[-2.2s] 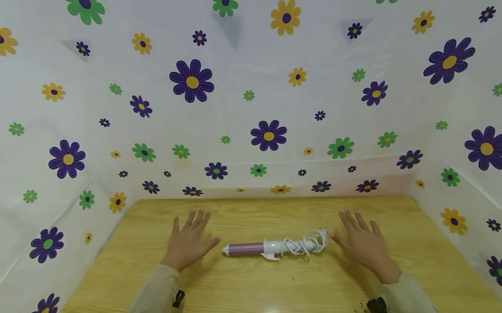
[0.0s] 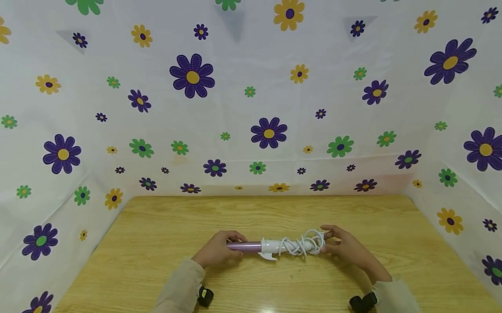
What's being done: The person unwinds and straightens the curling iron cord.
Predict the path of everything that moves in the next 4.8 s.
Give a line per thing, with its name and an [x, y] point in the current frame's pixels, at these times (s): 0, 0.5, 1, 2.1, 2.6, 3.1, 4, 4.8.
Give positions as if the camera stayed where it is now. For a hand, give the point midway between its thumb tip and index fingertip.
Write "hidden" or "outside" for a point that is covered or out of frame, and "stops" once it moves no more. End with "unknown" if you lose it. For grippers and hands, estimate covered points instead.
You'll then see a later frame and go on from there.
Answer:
purple and white curling iron with cord: [273, 247] [272, 249] [268, 250] [264, 248] [262, 245] stops
left hand: [247, 246] [246, 247] [243, 247] [239, 243] stops

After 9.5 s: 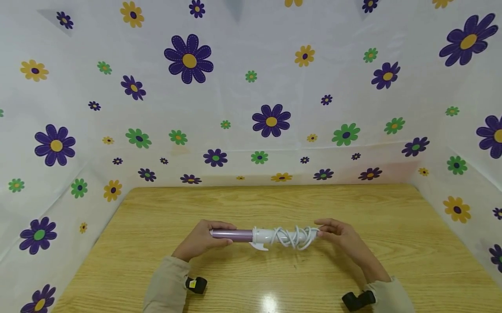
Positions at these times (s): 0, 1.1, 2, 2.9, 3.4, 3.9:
right hand: [316, 225] [317, 227] [316, 227] [309, 234] stops

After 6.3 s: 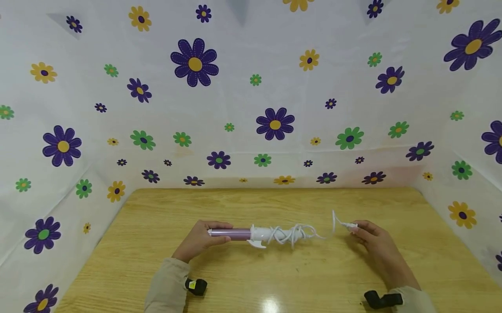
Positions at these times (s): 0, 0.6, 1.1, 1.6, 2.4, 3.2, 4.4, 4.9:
right hand: [348, 223] [370, 222] [378, 225] [379, 226] [378, 232] [369, 220] [312, 233] [315, 229]

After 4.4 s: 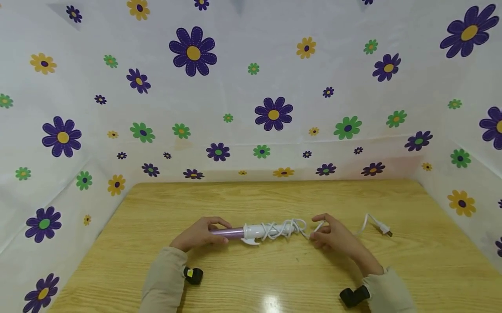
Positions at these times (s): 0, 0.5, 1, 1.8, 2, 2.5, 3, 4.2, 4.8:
purple and white curling iron with cord: [255, 231] [256, 231] [259, 231] [253, 219] [254, 220] [256, 223] [257, 224] [251, 220] [250, 219]
left hand: [232, 232] [232, 231] [235, 231] [230, 222] [230, 222] [231, 223] [231, 224] [226, 221] [226, 221]
right hand: [312, 224] [314, 220] [329, 206] [349, 206] [354, 205] [354, 204] [350, 209] [379, 218] [390, 207]

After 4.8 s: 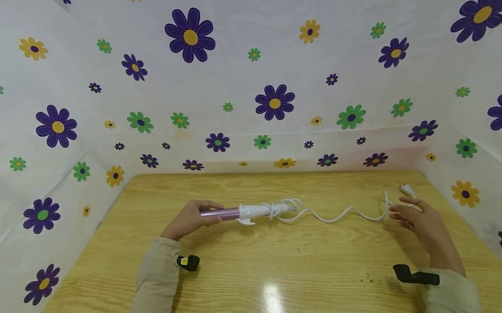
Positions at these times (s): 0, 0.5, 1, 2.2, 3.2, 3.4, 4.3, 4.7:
right hand: [393, 199] [362, 196] [316, 201] [314, 204] [350, 205] [351, 205] [322, 205] [304, 213]

